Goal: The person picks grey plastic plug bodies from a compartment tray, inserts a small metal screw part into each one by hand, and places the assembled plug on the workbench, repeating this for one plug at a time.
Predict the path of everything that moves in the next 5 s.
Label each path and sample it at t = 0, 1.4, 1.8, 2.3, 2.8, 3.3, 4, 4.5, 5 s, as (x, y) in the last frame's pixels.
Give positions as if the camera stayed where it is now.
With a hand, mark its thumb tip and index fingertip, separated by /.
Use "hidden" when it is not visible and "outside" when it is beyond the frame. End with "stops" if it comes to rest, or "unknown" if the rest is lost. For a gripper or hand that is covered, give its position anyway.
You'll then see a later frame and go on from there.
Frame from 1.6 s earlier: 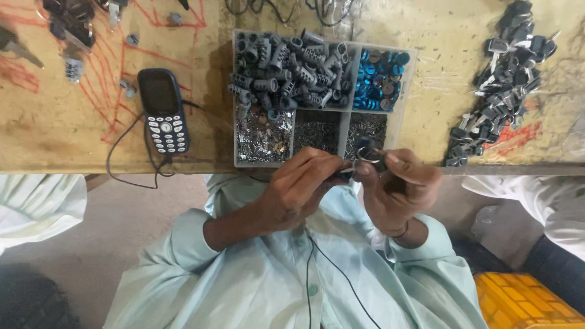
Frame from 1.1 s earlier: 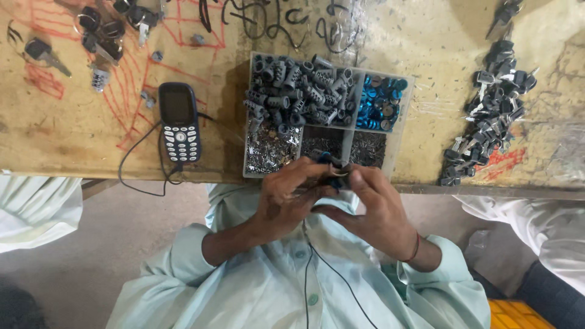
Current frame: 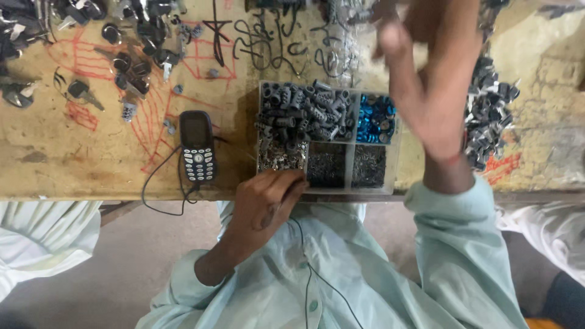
grey plastic plug body: hidden hidden hidden hidden hidden hidden hidden (357, 130) (348, 181)
left hand: (300, 188)/(298, 179) (328, 184)/(337, 168) (333, 187)/(339, 176) (331, 195)/(331, 188) (336, 193)/(335, 189) (344, 193)/(346, 188) (335, 203)/(339, 195) (338, 204)/(338, 202) (336, 184)/(338, 184)

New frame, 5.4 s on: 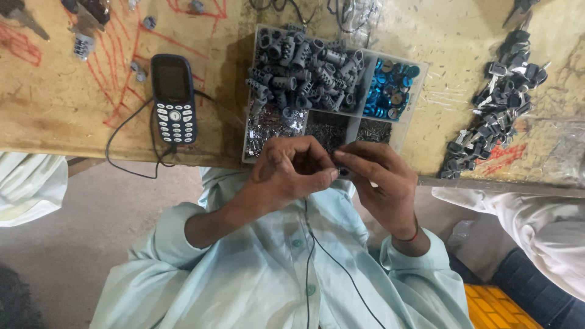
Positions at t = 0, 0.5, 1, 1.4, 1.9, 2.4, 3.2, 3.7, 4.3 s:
blue metal cap: hidden hidden hidden hidden hidden (395, 99) (349, 163) (350, 162) (344, 175)
left hand: (333, 175)/(329, 171) (334, 175)/(325, 174) (334, 181)/(335, 161) (322, 169)/(332, 161) (325, 173)/(330, 166) (325, 175)/(329, 170) (334, 174)/(343, 163) (335, 174)/(340, 166) (344, 176)/(355, 160)
right hand: (347, 168)/(343, 154) (351, 172)/(342, 162) (340, 177)/(343, 154) (295, 29)/(284, 17) (351, 30)/(350, 21) (408, 92)/(413, 90) (360, 166)/(356, 153) (360, 164)/(359, 157) (401, 151)/(405, 133)

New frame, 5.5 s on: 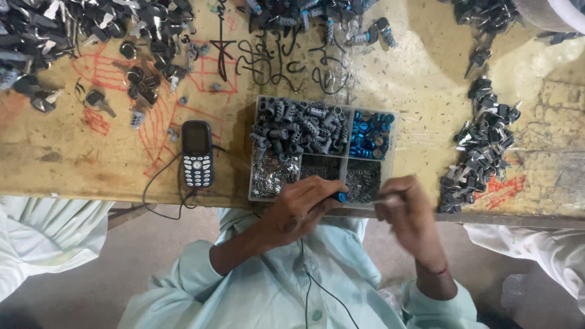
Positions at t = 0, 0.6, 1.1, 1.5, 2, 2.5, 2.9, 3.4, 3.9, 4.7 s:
grey plastic plug body: (335, 196) (334, 216) (404, 179) (401, 158) stops
blue metal cap: (342, 196) (341, 216) (411, 177) (400, 164) stops
pair of black-headed keys on a ring: (388, 199) (355, 214) (412, 191) (403, 179) stops
left hand: (333, 207)/(340, 190) (331, 226)/(339, 208) (328, 218)/(327, 186) (279, 194)/(282, 185) (303, 194)/(305, 185) (322, 201)/(328, 192) (317, 199)/(320, 188) (321, 195)/(320, 184) (321, 194)/(321, 188) (330, 202)/(335, 199)
right hand: (397, 192)/(395, 187) (357, 217)/(352, 186) (392, 192)/(398, 156) (325, 191)/(326, 180) (321, 192)/(321, 185) (335, 197)/(329, 197) (337, 192)/(336, 183) (332, 193)/(337, 179) (364, 190)/(368, 183) (343, 205)/(345, 202)

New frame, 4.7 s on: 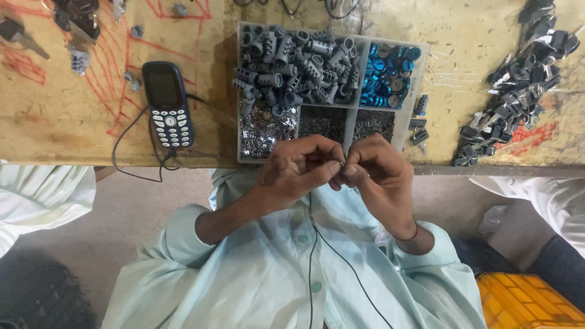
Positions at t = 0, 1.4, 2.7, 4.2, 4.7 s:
grey plastic plug body: hidden (346, 165) (341, 180) (341, 152) (342, 170)
blue metal cap: hidden hidden hidden (400, 95) (348, 170)
left hand: (335, 166)/(341, 161) (324, 170)/(328, 166) (333, 186)/(326, 185) (325, 166)/(340, 157) (337, 182)/(338, 174)
right hand: (350, 166)/(352, 164) (345, 172)/(347, 153) (352, 177)/(342, 172) (398, 110)/(404, 90) (359, 172)/(364, 165)

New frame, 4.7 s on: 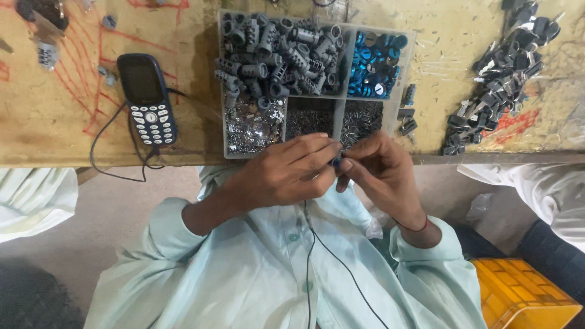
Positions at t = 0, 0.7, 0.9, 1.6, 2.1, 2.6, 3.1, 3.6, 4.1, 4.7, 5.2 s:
grey plastic plug body: (409, 95) (413, 104) (370, 124) hidden hidden hidden hidden hidden hidden hidden hidden
blue metal cap: (408, 102) (411, 108) (373, 128) hidden hidden hidden hidden hidden hidden hidden hidden
pair of black-headed keys on a ring: (408, 120) (418, 123) (381, 146) hidden hidden hidden hidden hidden hidden hidden hidden
grey plastic plug body: (332, 162) (341, 164) (338, 164) outside hidden hidden hidden hidden hidden hidden hidden
blue metal cap: (338, 163) (348, 164) (344, 164) outside hidden hidden hidden hidden hidden hidden hidden
left hand: (327, 175)/(328, 166) (342, 170)/(351, 150) (338, 170)/(345, 150) (296, 175)/(285, 174) (261, 146)/(260, 138) (299, 148)/(305, 132) (307, 147)/(306, 136) (300, 150)/(313, 141) (310, 159)/(311, 150) (323, 154)/(329, 146) (321, 158)/(326, 150)
right hand: (349, 164)/(354, 157) (417, 134)/(435, 114) (385, 149)/(411, 140) (355, 151)/(369, 109) (321, 141)/(326, 133) (331, 138)/(326, 139) (328, 148)/(319, 150) (325, 149)/(318, 151) (346, 143)/(346, 135) (343, 155)/(351, 145) (333, 161)/(338, 152)

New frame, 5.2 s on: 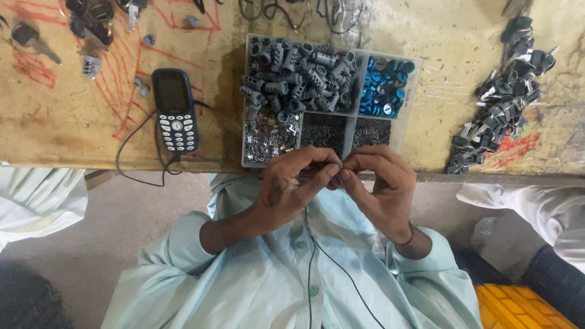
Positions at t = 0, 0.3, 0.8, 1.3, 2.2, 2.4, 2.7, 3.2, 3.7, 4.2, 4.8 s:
grey plastic plug body: hidden hidden hidden (358, 68) (336, 167) (338, 170) (333, 163) (338, 161) (343, 159) (348, 166) (341, 179)
blue metal cap: hidden hidden hidden hidden hidden hidden hidden hidden (366, 163) (355, 165) (347, 182)
left hand: (333, 170)/(338, 162) (334, 171)/(335, 161) (324, 183)/(326, 176) (323, 177)/(326, 176) (332, 175)/(325, 175) (332, 176)/(326, 176) (331, 170)/(326, 161) (330, 177)/(336, 168) (331, 171)/(341, 161) (336, 182)/(339, 176) (341, 186)/(350, 170)
right hand: (344, 173)/(349, 165) (347, 170)/(350, 164) (341, 172)/(342, 158) (369, 83)/(367, 65) (353, 167)/(338, 156) (356, 172)/(338, 162) (351, 168)/(338, 154) (405, 76)/(408, 77) (373, 160)/(379, 136) (363, 167)/(358, 159) (424, 143)/(425, 129)

